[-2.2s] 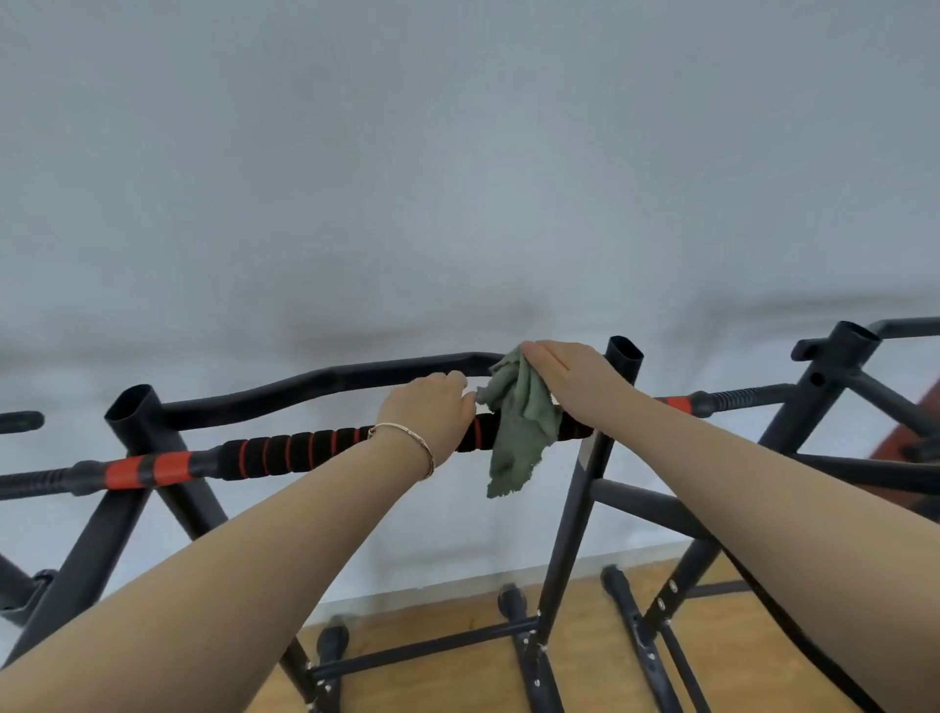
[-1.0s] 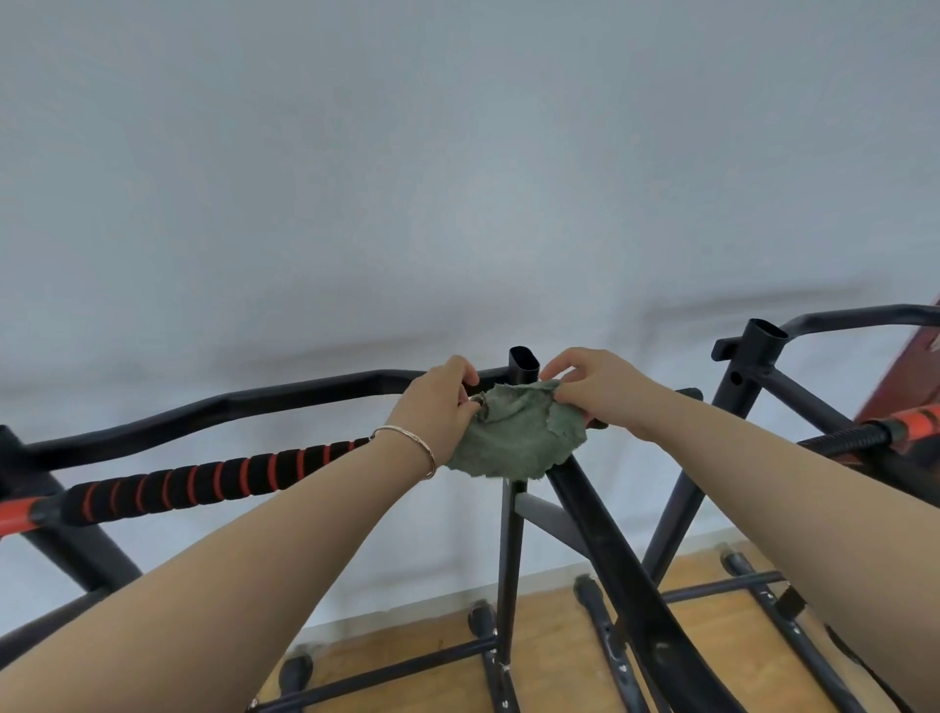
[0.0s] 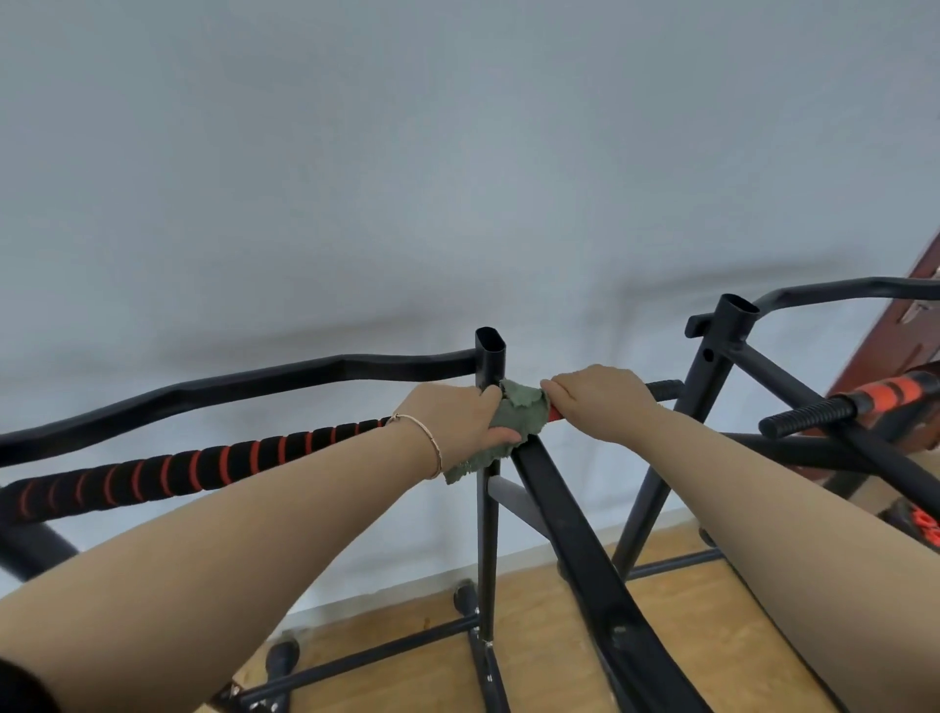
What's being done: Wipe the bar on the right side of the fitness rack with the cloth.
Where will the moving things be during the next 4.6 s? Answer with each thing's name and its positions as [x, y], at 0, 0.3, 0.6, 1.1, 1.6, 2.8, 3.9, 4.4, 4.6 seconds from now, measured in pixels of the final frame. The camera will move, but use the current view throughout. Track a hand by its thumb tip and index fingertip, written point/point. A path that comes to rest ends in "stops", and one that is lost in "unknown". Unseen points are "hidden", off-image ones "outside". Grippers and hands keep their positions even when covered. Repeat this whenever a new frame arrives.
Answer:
green cloth: [507, 422] [497, 440] [481, 463] [541, 420] [523, 429] [500, 423] [551, 430] stops
black and red barbell bar: [279, 453] [268, 462] [267, 474] [302, 457] [294, 459] [252, 462] [245, 456] [256, 470] [256, 467]
left hand: [518, 424]/[482, 397] [526, 415]/[483, 427] [528, 411]/[485, 442] [555, 430]/[522, 404] [534, 432]/[507, 417] [435, 428]/[396, 438] [484, 426]/[440, 434] [481, 442]/[441, 454] [481, 440]/[442, 452]
right hand: [558, 388]/[572, 405] [572, 404]/[571, 401] [561, 403]/[586, 411] [583, 396]/[597, 417] [578, 382]/[599, 403] [510, 410]/[511, 411] [498, 390]/[544, 419] [536, 426]/[568, 423] [543, 403]/[570, 416]

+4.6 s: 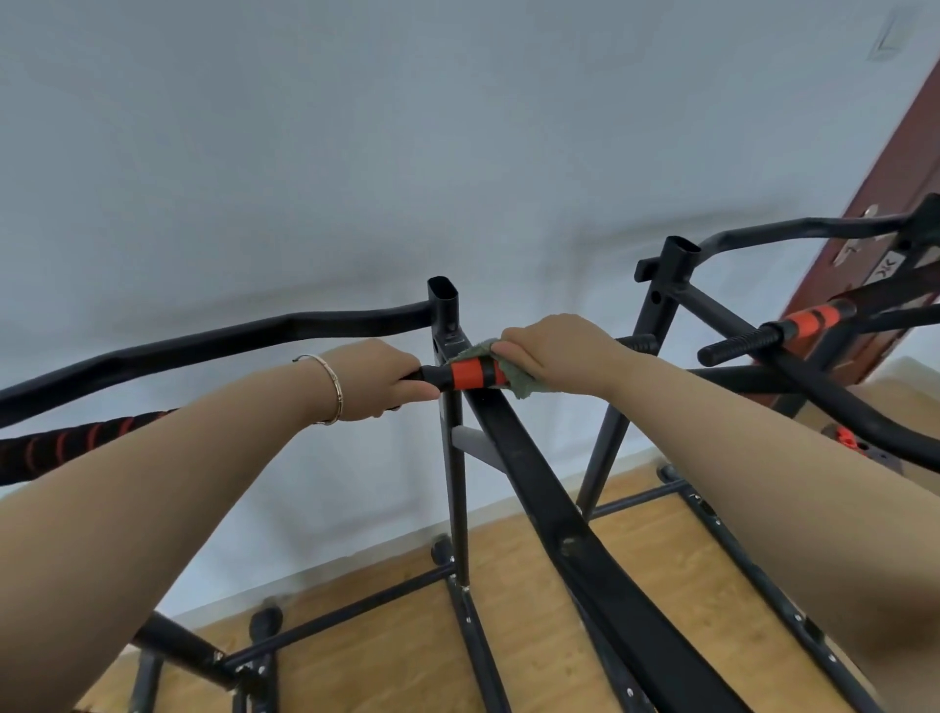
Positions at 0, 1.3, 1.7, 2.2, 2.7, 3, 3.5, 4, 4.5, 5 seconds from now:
green cloth: [508, 372] [590, 433] [568, 404] [589, 412] [595, 393] [592, 427] [615, 434] [634, 425] [617, 432] [626, 432]
black and red barbell bar: [206, 426] [272, 437] [279, 435] [301, 426] [301, 430] [322, 426] [309, 427] [319, 422] [328, 421] [321, 428]
left hand: [436, 384]/[399, 399] [517, 408]/[479, 398] [519, 402]/[488, 388] [539, 401]/[526, 385] [529, 397]/[531, 385] [564, 391]/[535, 399] [560, 391]/[524, 393] [544, 379]/[536, 380] [561, 389]/[526, 395] [529, 388]/[549, 376]
right hand: [496, 345]/[524, 357] [542, 362]/[558, 385] [564, 397]/[564, 375] [572, 375]/[594, 382] [605, 402]/[592, 366] [584, 374]/[601, 387] [580, 358]/[615, 387] [612, 354]/[638, 382] [601, 378]/[613, 389] [615, 347]/[631, 377]

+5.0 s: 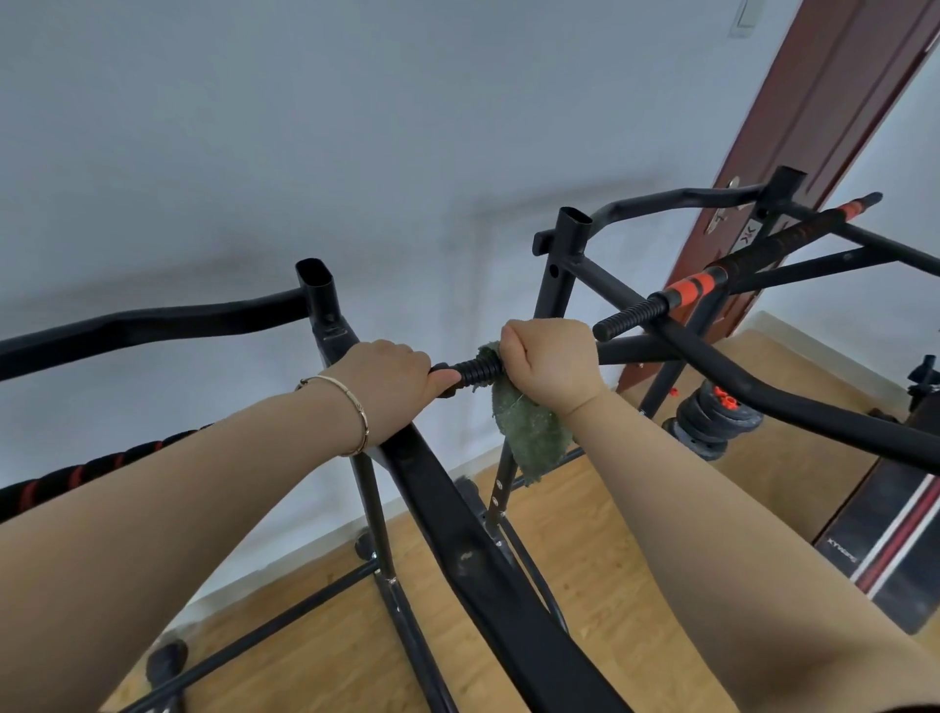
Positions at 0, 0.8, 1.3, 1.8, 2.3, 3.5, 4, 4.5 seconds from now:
green cloth: [527, 419] [526, 404] [473, 390] [520, 401] [472, 394] [415, 377] [437, 387] [399, 386]
black and red barbell bar: [154, 462] [169, 458] [140, 463] [141, 474] [111, 462] [44, 483] [77, 479] [59, 471]
left hand: [423, 381]/[445, 366] [441, 377]/[429, 384] [438, 374]/[422, 385] [444, 369]/[446, 360] [454, 378]/[402, 377] [365, 362]/[361, 360] [453, 393]/[419, 359] [403, 402]/[371, 373]
right hand: [511, 330]/[529, 360] [508, 317]/[530, 360] [488, 337]/[473, 346] [472, 330]/[497, 349] [461, 300]/[446, 326] [438, 347]/[438, 354] [448, 346]/[476, 362] [467, 336]/[479, 361]

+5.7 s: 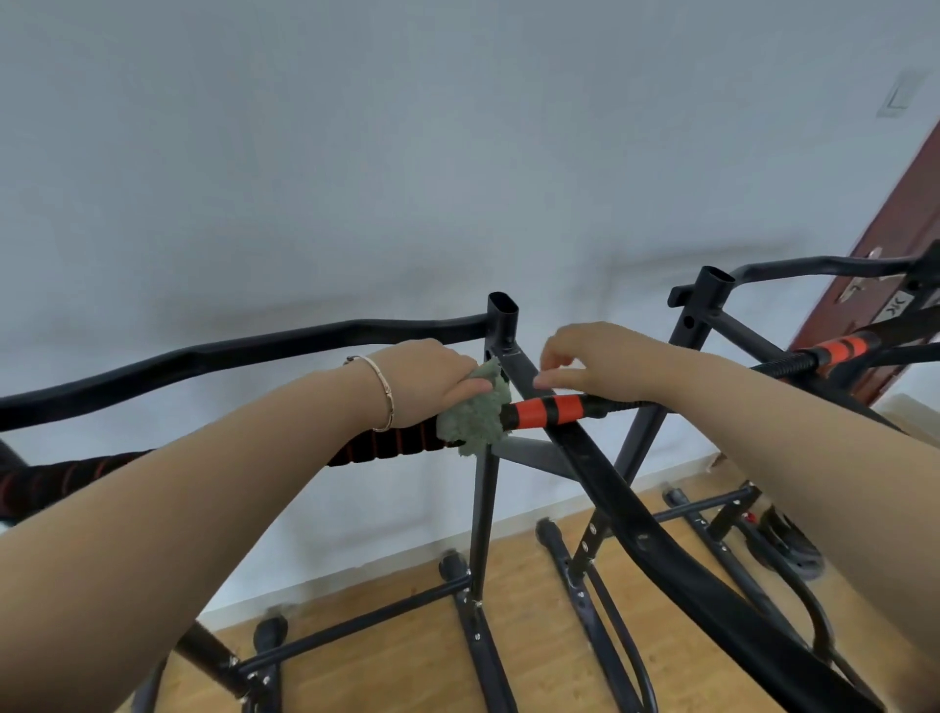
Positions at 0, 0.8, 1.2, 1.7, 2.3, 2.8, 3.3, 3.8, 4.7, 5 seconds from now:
green cloth: [477, 412] [392, 394] [412, 419] [390, 443] [342, 412] [347, 438] [347, 438] [350, 432] [315, 430] [315, 434]
black and red barbell bar: [301, 451] [256, 444] [246, 439] [268, 440] [252, 439] [257, 434] [259, 435] [248, 433] [271, 417] [270, 425]
left hand: [491, 377]/[451, 389] [406, 345]/[395, 379] [449, 385]/[414, 386] [437, 402]/[393, 424] [353, 405]/[321, 413] [386, 420]/[360, 411] [390, 402]/[351, 426] [373, 369]/[352, 393] [355, 396]/[313, 415] [332, 395]/[331, 391]
right hand: [534, 385]/[549, 383] [480, 395]/[499, 401] [469, 372]/[491, 395] [483, 388]/[468, 374] [484, 391]/[471, 381] [442, 392]/[430, 381] [463, 402]/[450, 395] [438, 379]/[440, 396] [426, 368]/[423, 394] [425, 381]/[424, 396]

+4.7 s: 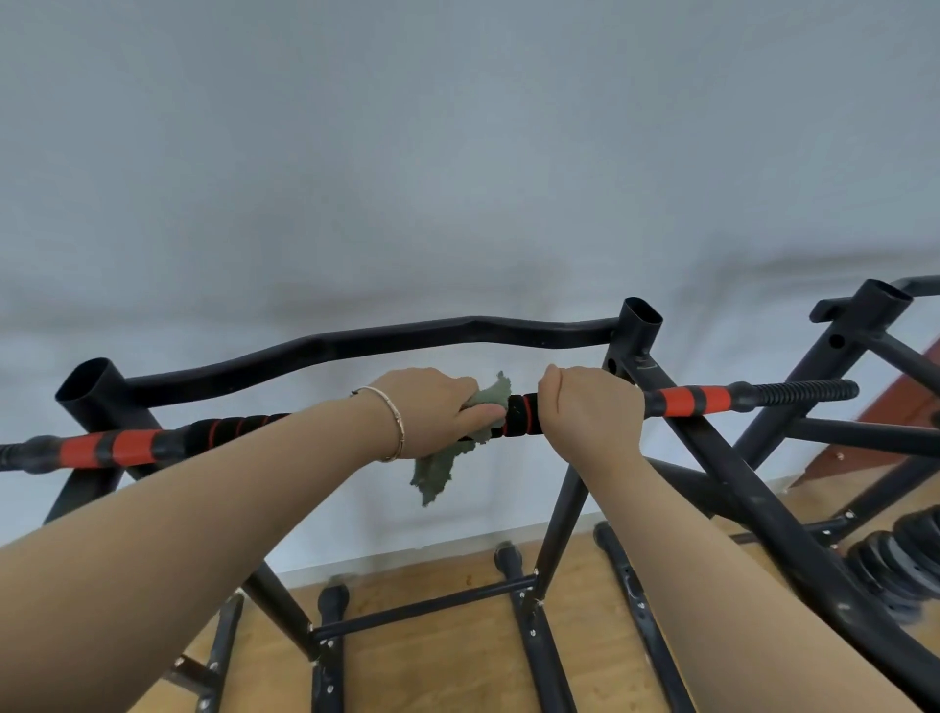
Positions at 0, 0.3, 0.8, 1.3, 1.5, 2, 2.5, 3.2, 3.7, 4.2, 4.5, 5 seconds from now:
green cloth: [458, 438] [449, 438] [491, 435] [464, 399] [483, 378] [483, 423] [464, 402] [510, 384] [462, 437] [480, 416] [480, 427] [498, 415]
left hand: [502, 407]/[454, 420] [472, 400]/[463, 393] [535, 409]/[487, 415] [456, 363]/[450, 366] [484, 369]/[480, 362] [491, 377]/[469, 401] [458, 390]/[441, 395] [525, 376]/[491, 404] [505, 368]/[472, 408] [509, 378]/[508, 393] [525, 390]/[504, 368] [527, 397]/[479, 420]
right hand: [572, 380]/[567, 408] [564, 393]/[566, 409] [576, 383]/[568, 401] [570, 402]/[569, 411] [569, 395]/[568, 407] [564, 382]/[566, 407] [524, 353]/[540, 379] [563, 353]/[577, 375] [595, 394]/[577, 389] [590, 379]/[577, 393] [586, 382]/[576, 395] [581, 385]/[574, 397]

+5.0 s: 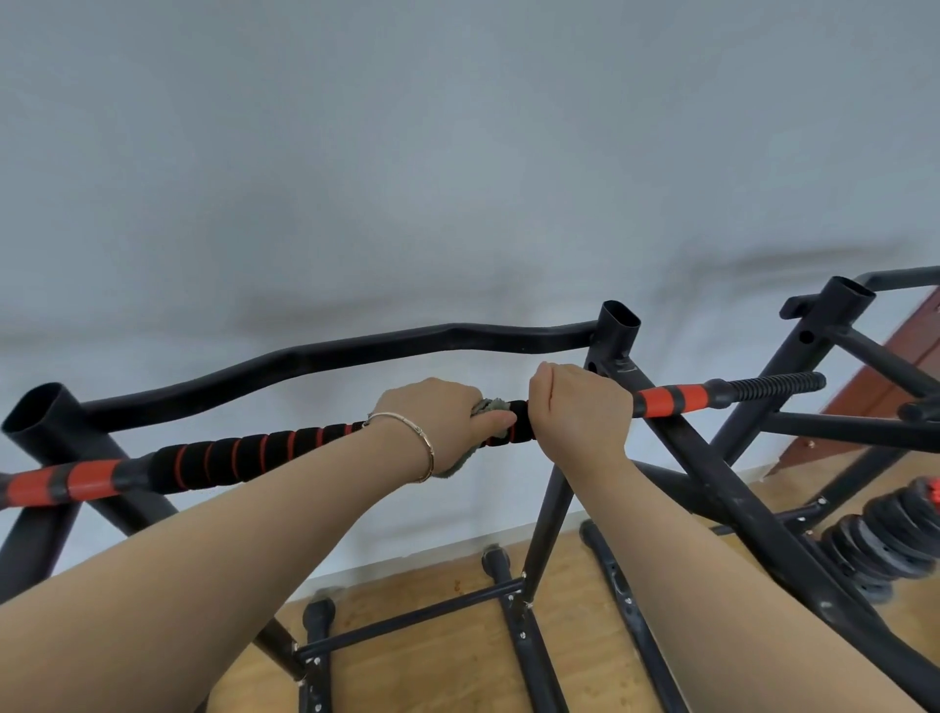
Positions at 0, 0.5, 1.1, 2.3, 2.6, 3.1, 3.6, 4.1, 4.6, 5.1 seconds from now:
green cloth: [479, 426] [451, 436] [479, 425] [433, 424] [438, 402] [413, 449] [413, 427] [486, 393] [419, 397] [374, 428]
black and red barbell bar: [404, 437] [397, 433] [401, 430] [399, 427] [394, 427] [400, 427] [399, 423] stops
left hand: [507, 407]/[460, 432] [419, 415]/[433, 391] [481, 399]/[465, 408] [445, 427]/[418, 411] [445, 399]/[408, 423] [408, 403]/[413, 389] [393, 400]/[402, 371] [501, 390]/[461, 397] [368, 304]/[379, 334] [360, 376]/[367, 412]
right hand: [562, 393]/[555, 405] [566, 399]/[555, 403] [571, 393]/[557, 399] [564, 392]/[555, 385] [510, 371]/[511, 384] [522, 402]/[525, 410] [510, 364]/[525, 392] [536, 381]/[533, 382] [542, 382]/[537, 382] [492, 385]/[481, 391]

